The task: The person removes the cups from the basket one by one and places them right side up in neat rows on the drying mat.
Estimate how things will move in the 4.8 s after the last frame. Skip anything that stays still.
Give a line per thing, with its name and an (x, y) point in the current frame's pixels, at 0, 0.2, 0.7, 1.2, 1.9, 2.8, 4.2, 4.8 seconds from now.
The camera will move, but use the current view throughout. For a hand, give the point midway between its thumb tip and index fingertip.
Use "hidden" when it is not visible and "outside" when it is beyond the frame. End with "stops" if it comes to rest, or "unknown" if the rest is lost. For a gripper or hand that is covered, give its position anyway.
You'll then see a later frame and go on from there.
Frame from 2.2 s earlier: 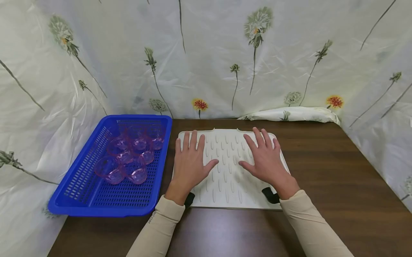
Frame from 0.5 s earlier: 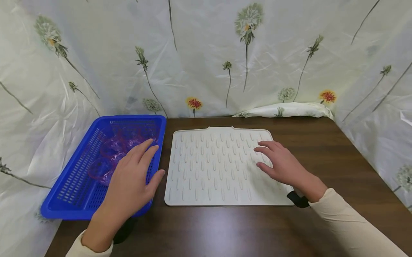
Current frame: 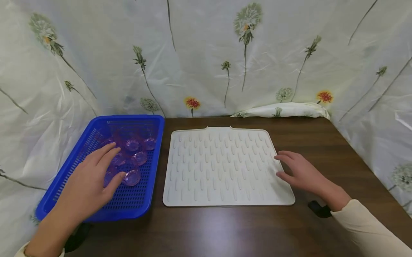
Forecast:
pink transparent cup: (108, 176) (108, 176) (108, 176) (108, 176) (108, 176) (103, 170) (83, 166) (89, 159)
left hand: (135, 161) (127, 161) (113, 162) (110, 163) (110, 166) (116, 165) (95, 159) (103, 151)
right hand: (280, 165) (285, 170) (287, 186) stops

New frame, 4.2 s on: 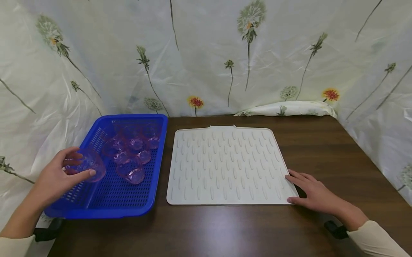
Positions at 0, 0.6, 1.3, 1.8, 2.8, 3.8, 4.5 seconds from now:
pink transparent cup: (88, 165) (95, 158) (130, 134) (162, 118) (216, 124) (246, 129) (260, 133)
left hand: (100, 158) (108, 150) (144, 127) (175, 113) (226, 119) (253, 125) (265, 130)

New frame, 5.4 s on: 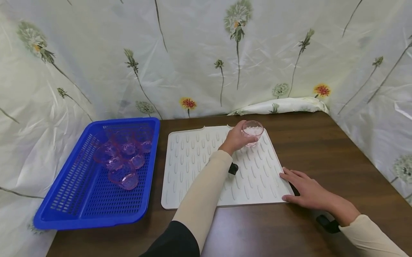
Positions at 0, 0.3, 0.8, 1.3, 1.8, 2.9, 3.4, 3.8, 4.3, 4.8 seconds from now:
left hand: (258, 129) (259, 130) (255, 126) (241, 115) (211, 116) (144, 158) (136, 166) (135, 170) stops

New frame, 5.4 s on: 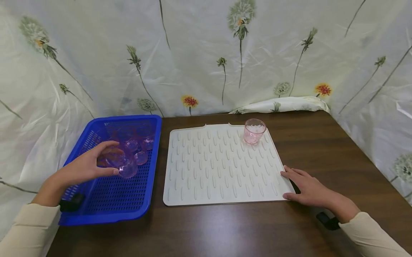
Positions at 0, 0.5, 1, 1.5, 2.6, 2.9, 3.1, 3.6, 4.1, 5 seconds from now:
pink transparent cup: (122, 162) (117, 148) (123, 141) (156, 128) (214, 116) (221, 121) (224, 125) (229, 130) stops
left hand: (132, 156) (128, 140) (135, 133) (168, 123) (223, 111) (228, 116) (231, 120) (237, 125) (240, 127) (240, 128)

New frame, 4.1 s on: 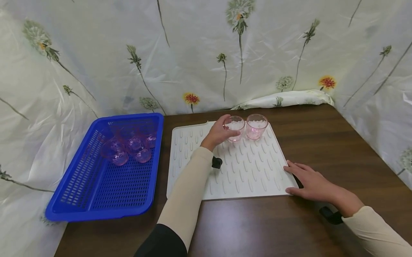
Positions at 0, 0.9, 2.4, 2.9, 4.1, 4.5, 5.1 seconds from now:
left hand: (242, 123) (241, 124) (223, 106) (201, 112) (130, 135) (121, 138) (118, 140)

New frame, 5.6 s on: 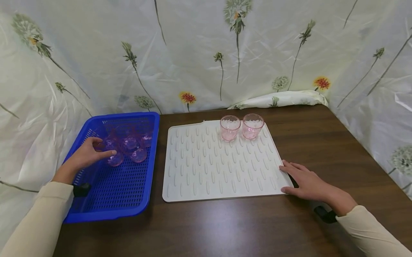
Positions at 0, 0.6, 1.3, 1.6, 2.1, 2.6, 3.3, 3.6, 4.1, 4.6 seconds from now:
pink transparent cup: (111, 153) (112, 153) (104, 149) (102, 142) (104, 133) (112, 129) (172, 113) (188, 116) (189, 114) (201, 119)
left hand: (119, 145) (123, 147) (114, 143) (109, 134) (109, 125) (122, 120) (182, 107) (198, 110) (201, 108) (211, 113)

